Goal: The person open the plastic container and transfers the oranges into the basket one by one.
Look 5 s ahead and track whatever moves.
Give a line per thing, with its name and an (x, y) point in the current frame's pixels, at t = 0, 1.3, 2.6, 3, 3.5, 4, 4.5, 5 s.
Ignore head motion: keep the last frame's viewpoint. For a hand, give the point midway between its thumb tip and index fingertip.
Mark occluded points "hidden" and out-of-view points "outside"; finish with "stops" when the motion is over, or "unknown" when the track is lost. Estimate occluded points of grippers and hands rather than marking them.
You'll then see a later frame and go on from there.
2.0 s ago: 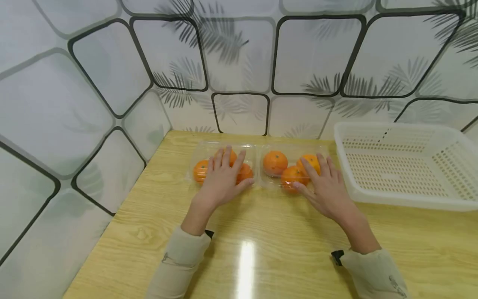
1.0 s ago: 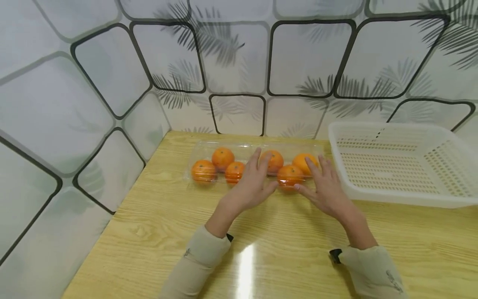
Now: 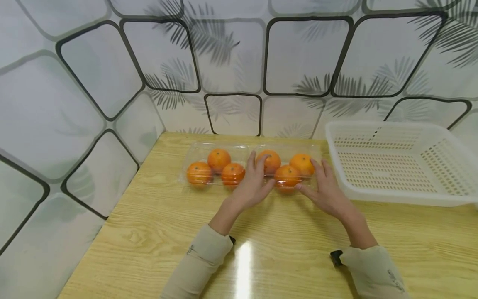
left hand: (271, 167) (267, 171) (268, 172) (265, 172) (263, 172) stops

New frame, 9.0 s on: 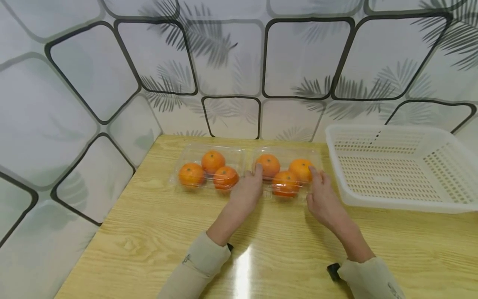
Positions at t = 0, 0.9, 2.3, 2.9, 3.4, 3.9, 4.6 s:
left hand: (258, 178) (259, 177) (255, 176) (252, 173) (247, 174) (248, 175) (255, 193)
right hand: (312, 180) (313, 178) (316, 174) (323, 163) (324, 156) (324, 152) (321, 148)

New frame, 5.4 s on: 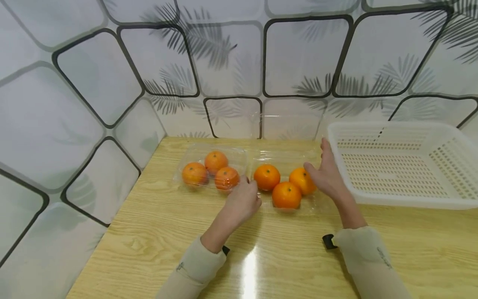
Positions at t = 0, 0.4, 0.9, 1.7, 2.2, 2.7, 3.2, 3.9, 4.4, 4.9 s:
right hand: (316, 150) (312, 153) (312, 157) (311, 161) (308, 163) (303, 167) (298, 179) (294, 188) stops

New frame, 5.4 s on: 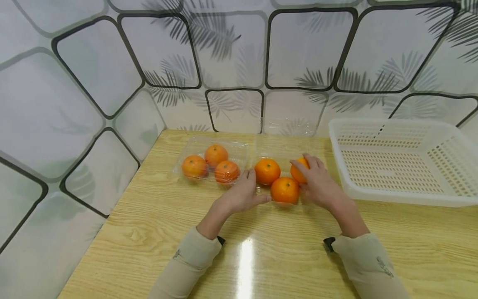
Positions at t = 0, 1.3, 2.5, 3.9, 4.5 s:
orange: (302, 171) (355, 153) (357, 171) (360, 177) (360, 177)
right hand: (296, 173) (347, 151) (347, 169) (349, 164) (348, 153)

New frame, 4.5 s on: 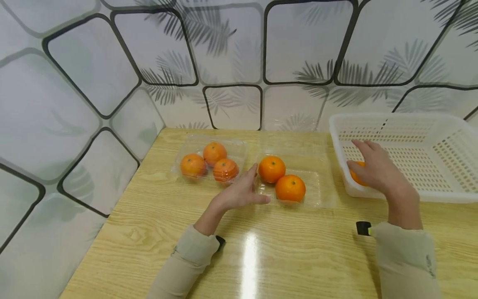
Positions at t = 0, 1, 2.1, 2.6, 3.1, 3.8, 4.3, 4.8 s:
right hand: (349, 150) (332, 148) (288, 166) (282, 172) (288, 182) stops

